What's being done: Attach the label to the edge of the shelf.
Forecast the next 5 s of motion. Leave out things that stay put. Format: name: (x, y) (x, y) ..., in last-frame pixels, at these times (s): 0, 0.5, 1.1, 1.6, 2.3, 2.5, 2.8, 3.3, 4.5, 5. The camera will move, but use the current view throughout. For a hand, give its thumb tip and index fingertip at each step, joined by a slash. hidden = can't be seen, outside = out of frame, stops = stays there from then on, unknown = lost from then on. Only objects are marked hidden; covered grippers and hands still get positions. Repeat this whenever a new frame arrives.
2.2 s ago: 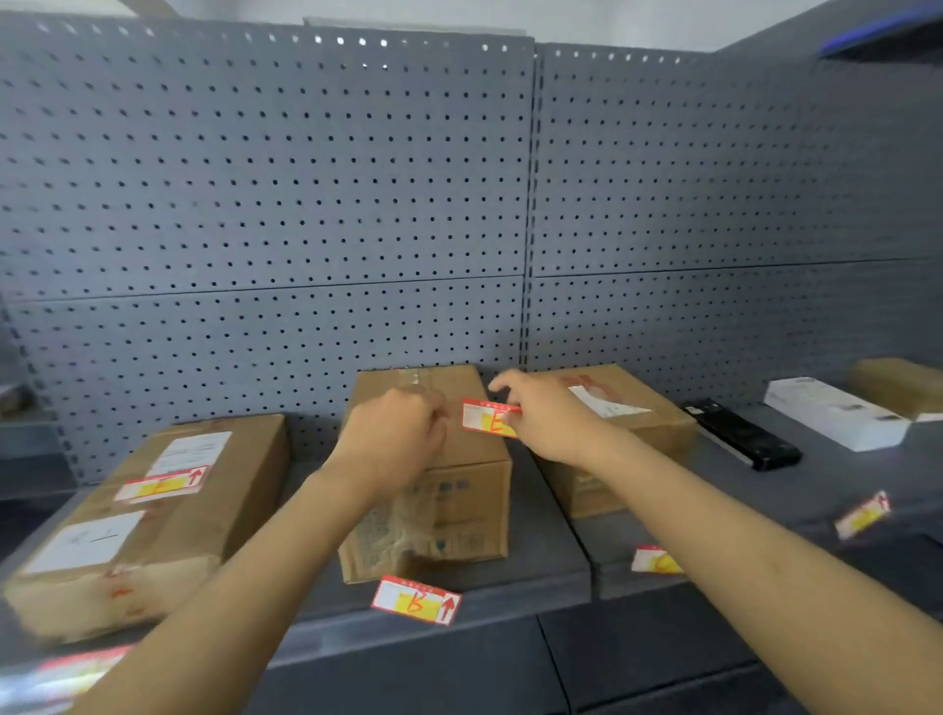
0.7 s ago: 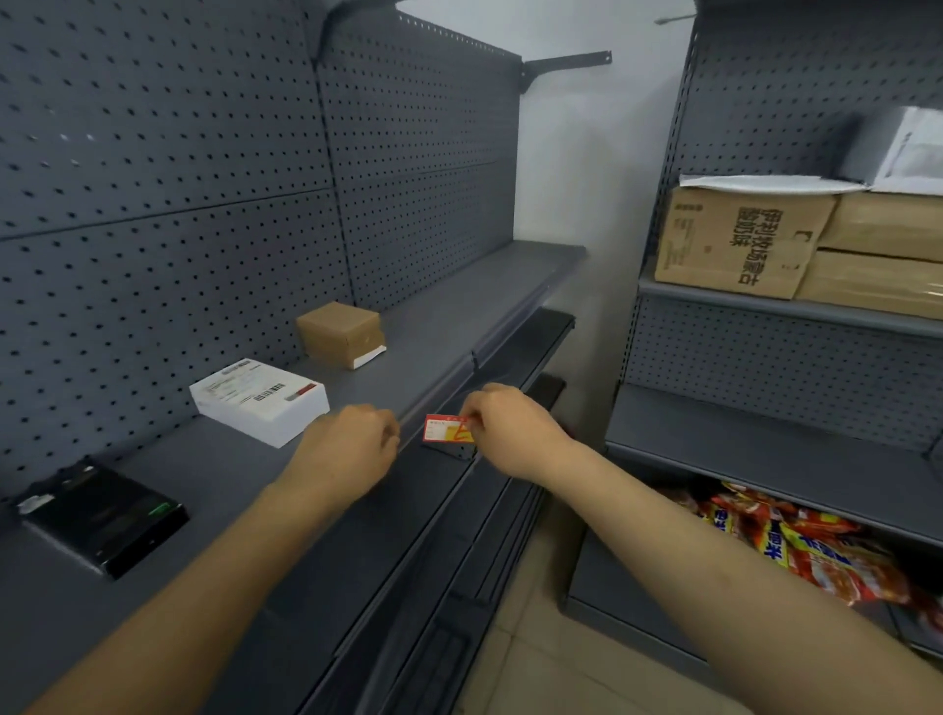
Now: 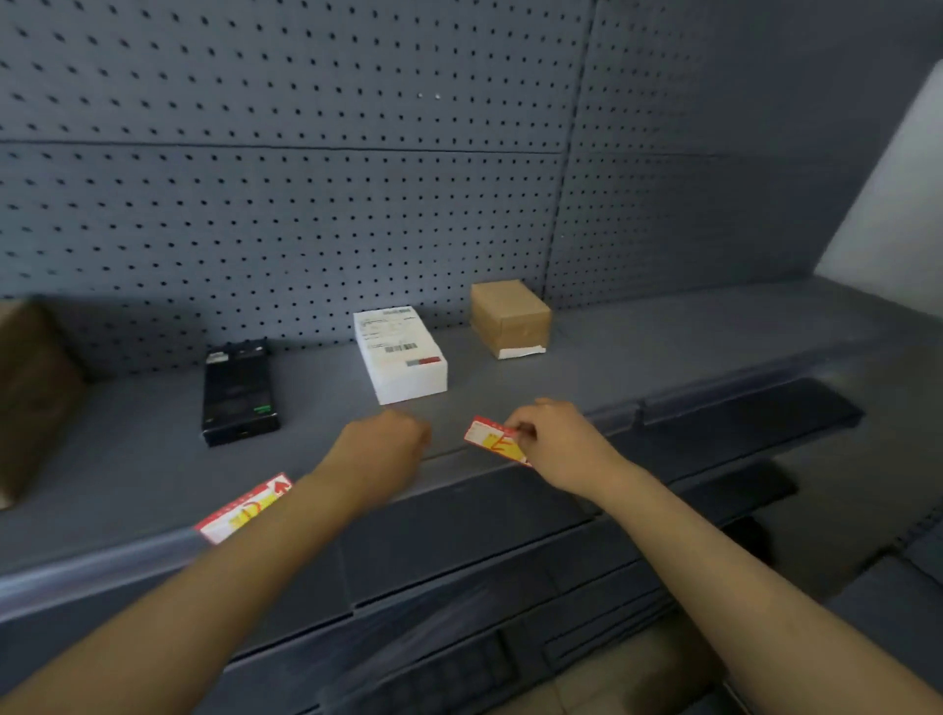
red and yellow label marked E: (498, 439) (441, 439) (439, 430) (437, 454) stops
left hand: (408, 439)/(419, 442) (396, 466)/(409, 455) (411, 473)/(421, 461) (414, 485)/(427, 460) outside unknown
right hand: (520, 431)/(507, 430) (455, 429)/(445, 430) (455, 424)/(453, 426) (448, 441)/(433, 415) outside outside unknown

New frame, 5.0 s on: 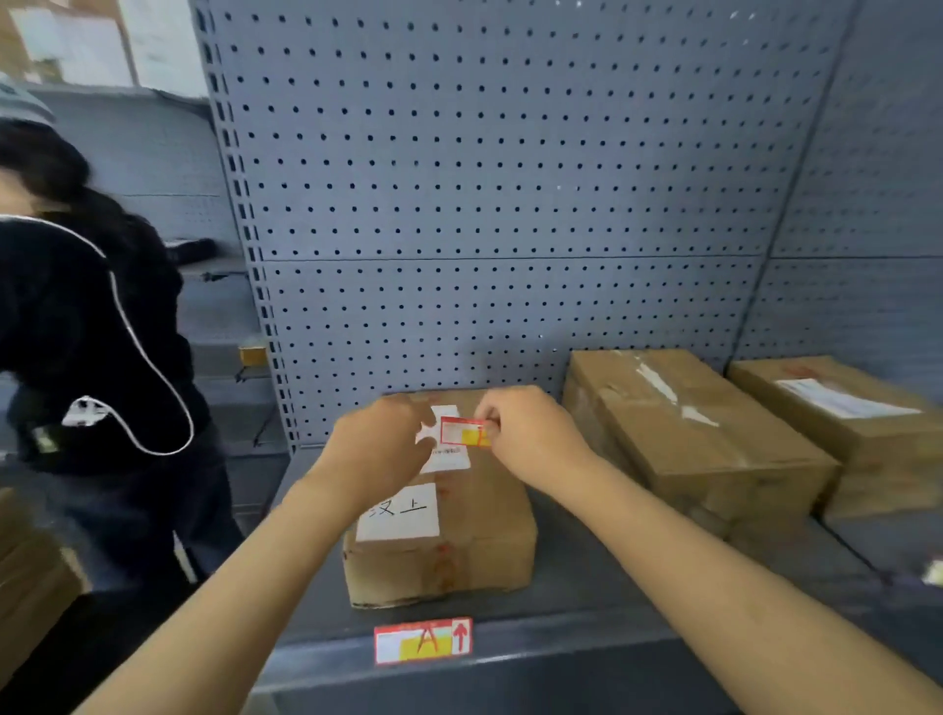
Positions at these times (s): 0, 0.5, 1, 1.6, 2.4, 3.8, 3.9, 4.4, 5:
red and yellow label marked F: (466, 432) outside outside outside outside outside stops
left hand: (434, 428)/(437, 412) outside outside outside outside outside outside outside outside
right hand: (492, 422)/(476, 427) outside outside outside outside outside outside outside outside

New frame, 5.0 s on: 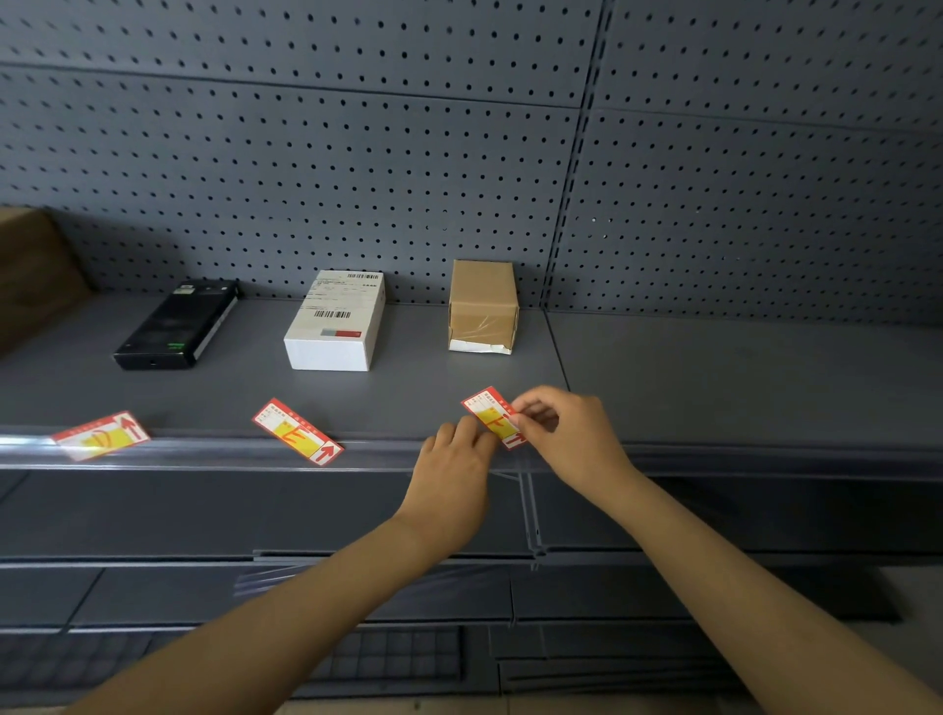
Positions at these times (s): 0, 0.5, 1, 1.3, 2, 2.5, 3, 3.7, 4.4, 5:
red and yellow label marked E: (298, 432) (298, 432) (298, 432) (298, 432) (298, 432) (298, 432) (298, 432) (295, 437) (292, 456) (288, 458)
red and yellow label marked F: (497, 417) (492, 433) (492, 435) (492, 438) (485, 455) (480, 460) (473, 460) (485, 460) stops
left hand: (476, 460)/(504, 418) (467, 475)/(501, 431) (458, 412)/(477, 383) (483, 411)/(497, 410) (461, 434)/(473, 435) (454, 466)/(466, 443) (430, 499)/(451, 484) (244, 420)/(272, 410) (235, 493)/(257, 469) (225, 514)/(261, 466)
right hand: (514, 417)/(509, 409) (505, 436)/(506, 429) (528, 444)/(531, 436) (513, 448)/(516, 442) (517, 447)/(514, 451) (518, 480)/(510, 471) (483, 511)/(467, 497) (310, 438)/(313, 423) (324, 469)/(306, 457) (289, 493)/(280, 482)

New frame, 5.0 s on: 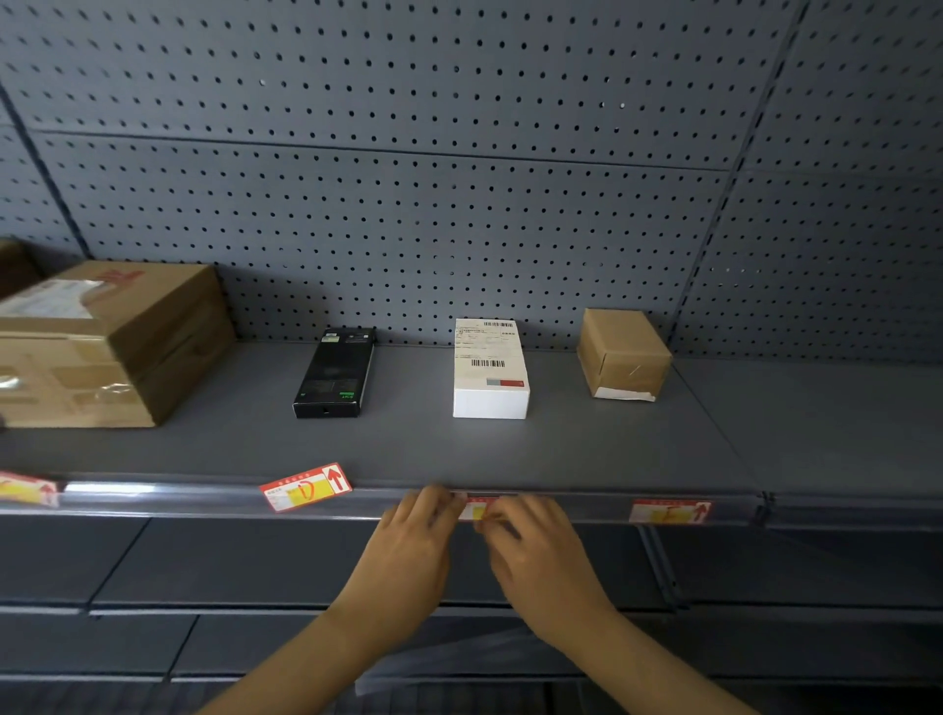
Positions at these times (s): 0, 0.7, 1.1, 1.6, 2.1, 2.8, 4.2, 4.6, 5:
red and yellow label marked D: (305, 486) (305, 491) (303, 498) (297, 506) (298, 507) (316, 506) stops
red and yellow label marked C: (26, 489) (26, 489) (26, 489) (26, 489) (26, 489) (26, 489) outside outside outside
left hand: (430, 567)/(460, 517) (253, 534)/(255, 504) (244, 518)/(249, 505) (241, 517)/(251, 507) (240, 529)/(256, 509) (108, 549)/(131, 532) outside outside outside
right hand: (494, 546)/(483, 535) (326, 494)/(320, 463) (315, 505)/(308, 490) (311, 511)/(301, 502) (312, 534)/(301, 515) (206, 533)/(175, 523) (28, 508)/(10, 501) (52, 522)/(26, 502) outside

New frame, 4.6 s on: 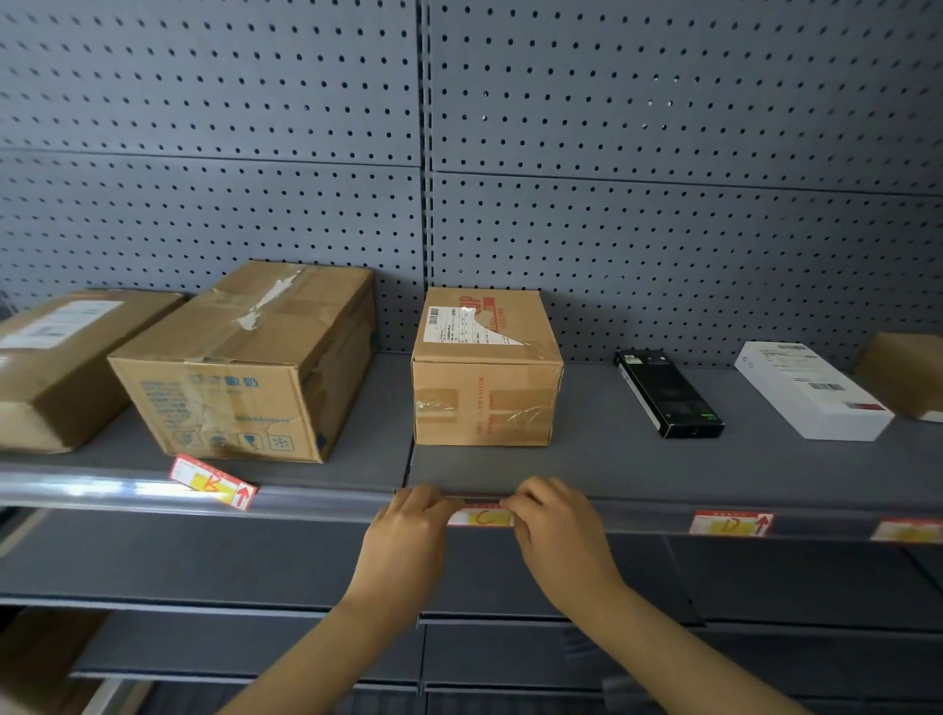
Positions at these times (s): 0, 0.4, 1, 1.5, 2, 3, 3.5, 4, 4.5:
red and yellow label marked B: (212, 481) (212, 481) (226, 486) (239, 497) (252, 507) (298, 506) stops
left hand: (426, 558)/(459, 524) (401, 633)/(442, 585) (169, 494)/(195, 448) (170, 503)/(186, 492) (167, 540)/(198, 507) (82, 546)/(114, 511) outside outside outside
right hand: (522, 535)/(506, 517) (484, 550)/(470, 547) (237, 499)/(228, 493) (249, 507)/(231, 498) (259, 520)/(240, 505) (177, 530)/(151, 499) outside outside outside

